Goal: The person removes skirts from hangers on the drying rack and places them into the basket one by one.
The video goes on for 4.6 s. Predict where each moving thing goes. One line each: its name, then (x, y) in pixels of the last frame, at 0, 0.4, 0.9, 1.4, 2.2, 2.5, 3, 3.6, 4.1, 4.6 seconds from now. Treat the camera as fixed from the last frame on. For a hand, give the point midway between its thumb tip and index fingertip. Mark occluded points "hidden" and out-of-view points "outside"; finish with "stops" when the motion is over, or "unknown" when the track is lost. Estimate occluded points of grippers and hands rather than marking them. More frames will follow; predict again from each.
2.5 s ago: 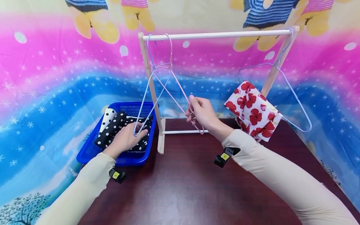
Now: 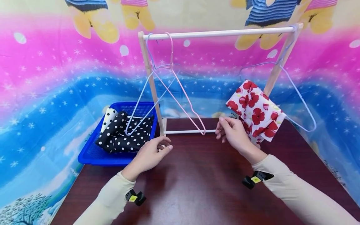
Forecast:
left hand: (174, 145) (179, 148) (187, 154) (194, 154) (206, 155) (211, 155) (218, 152) (222, 153) (223, 154) (228, 154)
right hand: (220, 123) (227, 128) (233, 132) (237, 128) (285, 90) (298, 82) (299, 80) (288, 83) (289, 86) (289, 87)

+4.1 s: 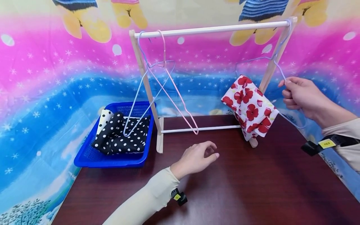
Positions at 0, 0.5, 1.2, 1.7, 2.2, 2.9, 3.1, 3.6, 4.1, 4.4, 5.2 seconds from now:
lavender-blue hanger: (272, 82) (270, 80) (264, 81) (256, 81) (249, 81) (247, 80) (243, 79) (236, 79) (231, 79) (228, 79) (217, 80)
left hand: (220, 152) (224, 152) (224, 153) (224, 151) (223, 147) (225, 143) (224, 143) (220, 140) (217, 138) (214, 136) (212, 124)
right hand: (284, 82) (283, 83) (278, 87) (271, 89) (266, 90) (264, 90) (261, 90) (253, 91) (247, 92) (243, 92) (232, 94)

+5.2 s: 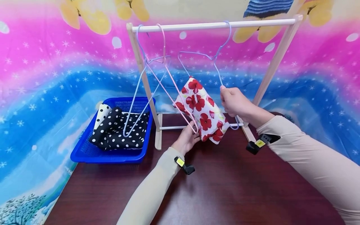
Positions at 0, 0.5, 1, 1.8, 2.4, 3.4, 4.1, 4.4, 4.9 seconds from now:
left hand: (201, 121) (199, 119) (193, 113) (192, 113) (191, 116) (188, 118) (188, 120) stops

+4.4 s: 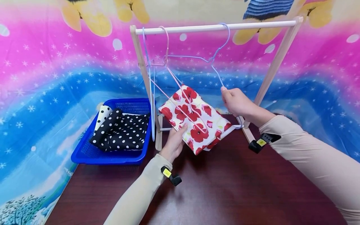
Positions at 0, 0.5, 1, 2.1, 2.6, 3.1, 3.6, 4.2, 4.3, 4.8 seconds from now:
left hand: (188, 122) (188, 124) (186, 125) (184, 128) (183, 129) (181, 130) stops
right hand: (227, 95) (229, 95) (229, 95) (230, 96) (230, 96) (231, 96) (233, 96) (235, 95) stops

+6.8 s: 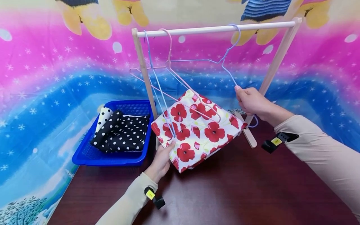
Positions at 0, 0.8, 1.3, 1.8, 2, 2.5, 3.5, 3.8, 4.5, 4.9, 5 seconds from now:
lavender-blue hanger: (217, 83) (218, 83) (219, 81) (218, 81) (219, 82) (220, 81) stops
left hand: (176, 138) (173, 140) (172, 141) (171, 143) (171, 143) (171, 143) (168, 149) (169, 148) (169, 146) (170, 142) (170, 141)

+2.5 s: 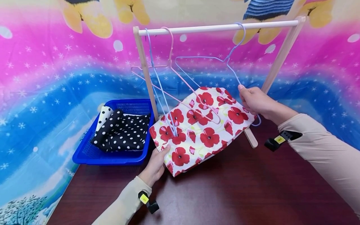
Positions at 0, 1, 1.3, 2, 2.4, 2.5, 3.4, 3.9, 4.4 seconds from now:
left hand: (172, 143) (169, 149) (170, 148) (170, 146) (171, 142) (171, 141) (155, 127) (136, 117) unknown

